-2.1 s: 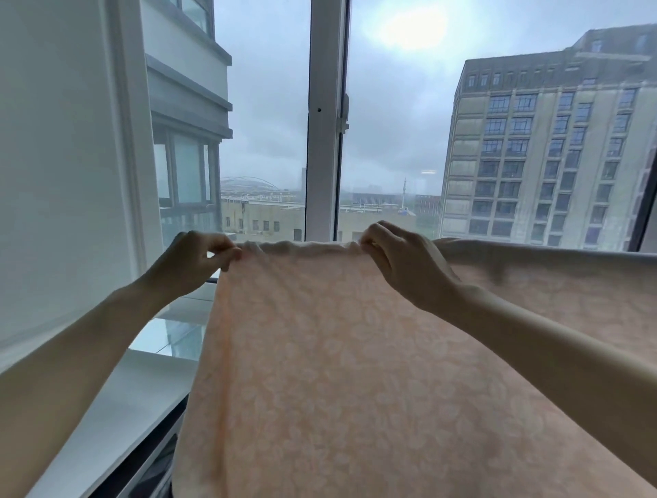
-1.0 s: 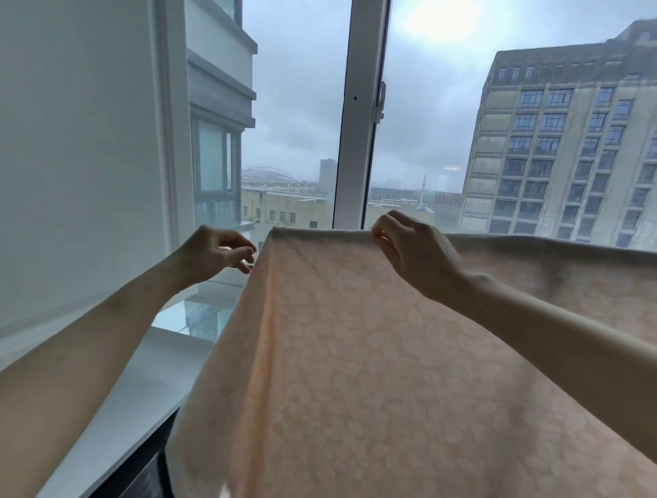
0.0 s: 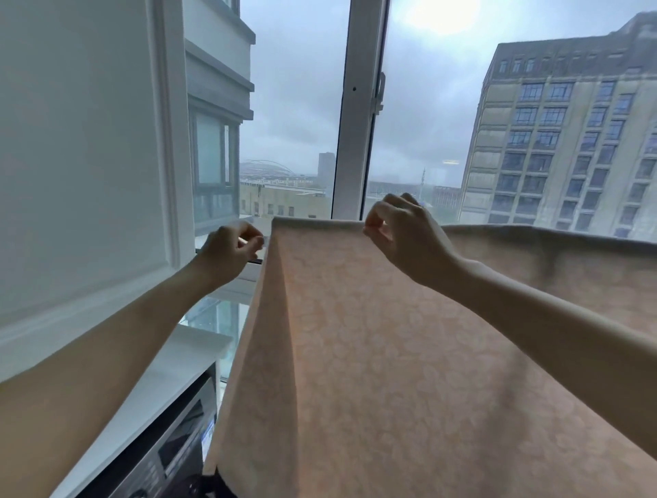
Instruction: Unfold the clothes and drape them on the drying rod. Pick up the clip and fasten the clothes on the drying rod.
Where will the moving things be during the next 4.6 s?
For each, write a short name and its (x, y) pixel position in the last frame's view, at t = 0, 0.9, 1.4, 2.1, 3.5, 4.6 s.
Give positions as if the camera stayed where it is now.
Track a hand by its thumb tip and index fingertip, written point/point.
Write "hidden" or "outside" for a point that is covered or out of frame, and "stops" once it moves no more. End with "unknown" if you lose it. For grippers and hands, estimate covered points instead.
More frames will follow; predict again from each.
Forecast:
pink leaf-patterned cloth: (421, 365) (436, 372) (440, 365) (430, 350) (520, 418) (520, 418)
left hand: (261, 238)/(261, 240) (266, 236)/(269, 247) (263, 244)/(267, 255) (258, 260)/(264, 274) unknown
right hand: (368, 227)/(372, 226) (379, 221)/(381, 223) (390, 217)/(394, 221) (335, 233)/(325, 218) outside outside

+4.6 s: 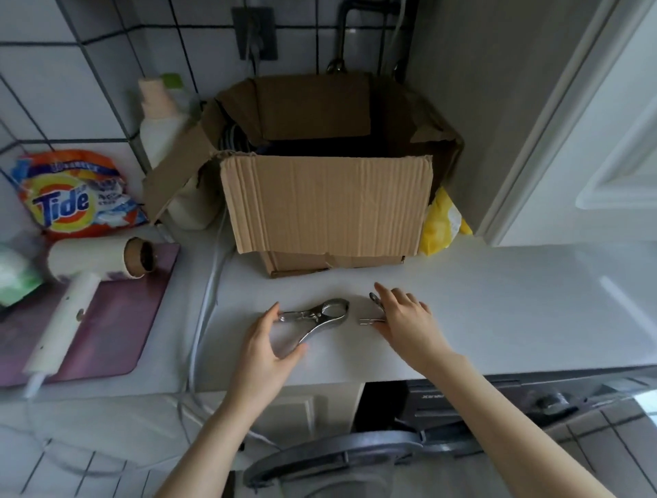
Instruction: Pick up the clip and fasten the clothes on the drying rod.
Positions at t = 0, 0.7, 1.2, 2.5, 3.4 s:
metal clothes clip: (316, 318) (337, 316) (417, 396) hidden hidden
metal clothes clip: (376, 310) (429, 336) (487, 472) hidden hidden
left hand: (306, 346)/(279, 304) (360, 340)/(328, 284) (431, 446)/(428, 363) unknown
right hand: (372, 318)/(377, 280) (408, 357)/(421, 313) (453, 466)/(503, 431) unknown

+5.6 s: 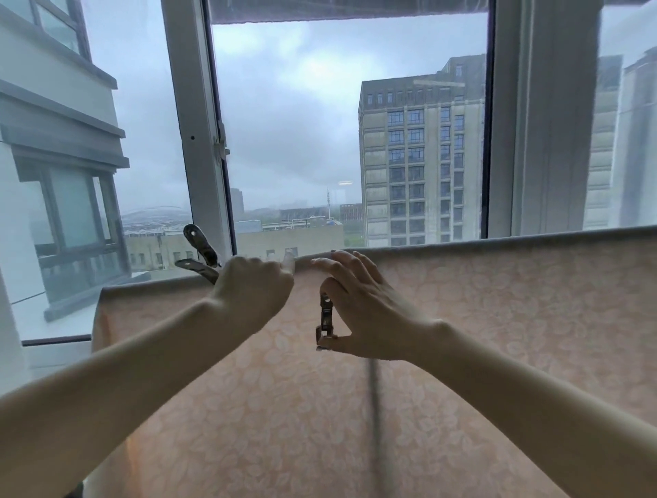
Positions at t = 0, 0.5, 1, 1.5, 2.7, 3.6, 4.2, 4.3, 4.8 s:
pink leaf-patterned cloth: (390, 380) (390, 380) (390, 380) (390, 380) (390, 380) (390, 380) outside outside outside
metal clothes clip: (326, 318) (370, 321) (454, 322) (549, 318) outside outside outside outside outside
left hand: (272, 271)/(287, 242) (342, 264)/(354, 236) (384, 264)/(417, 238) (442, 256)/(487, 233) (630, 241)/outside outside outside outside outside
right hand: (316, 343)/(331, 297) (369, 338)/(372, 289) (457, 336)/(446, 283) (560, 341)/(548, 290) outside outside outside outside outside

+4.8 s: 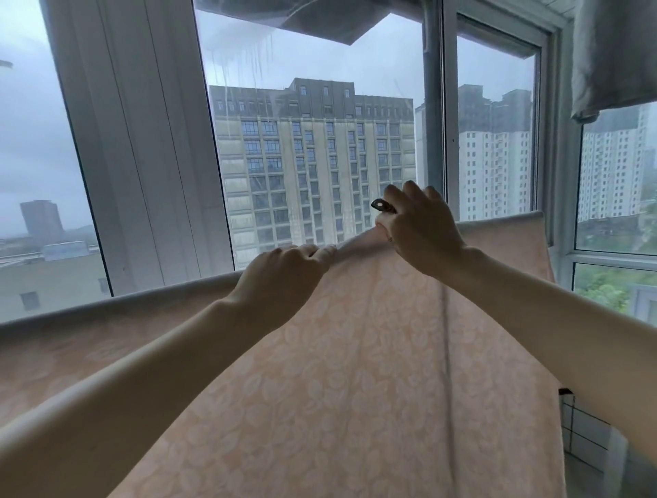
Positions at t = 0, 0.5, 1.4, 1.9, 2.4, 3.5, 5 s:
pink leaf-patterned cloth: (318, 370) (350, 354) (421, 332) (432, 325) (428, 316) (447, 312) (408, 324)
metal clothes clip: (383, 208) (437, 217) (497, 205) (493, 187) (497, 194) (536, 205) (506, 197)
left hand: (314, 266)/(334, 237) (362, 244)/(391, 218) (439, 235)/(438, 218) (450, 232)/(445, 221) (452, 232)/(448, 214) (479, 226)/(464, 225) (457, 234)/(451, 223)
right hand: (398, 227)/(396, 223) (420, 240)/(426, 228) (506, 221)/(502, 217) (512, 203)/(508, 202) (515, 212)/(512, 210) (535, 216)/(539, 221) (509, 205)/(501, 184)

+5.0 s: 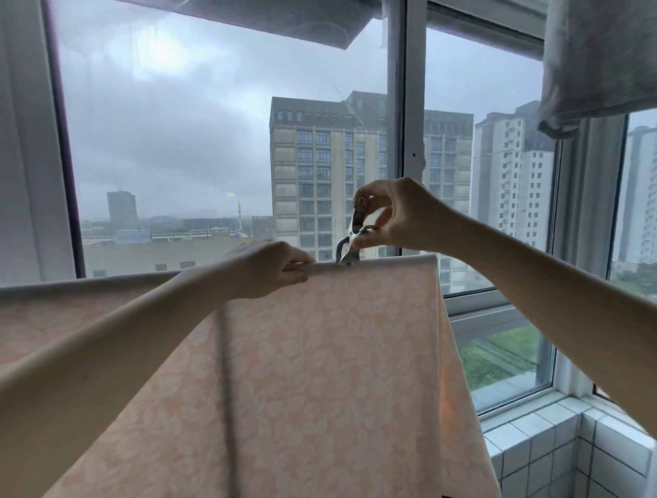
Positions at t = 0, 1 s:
metal clothes clip: (353, 234) (341, 247)
right hand: (351, 246)/(353, 215) (342, 255)/(340, 209)

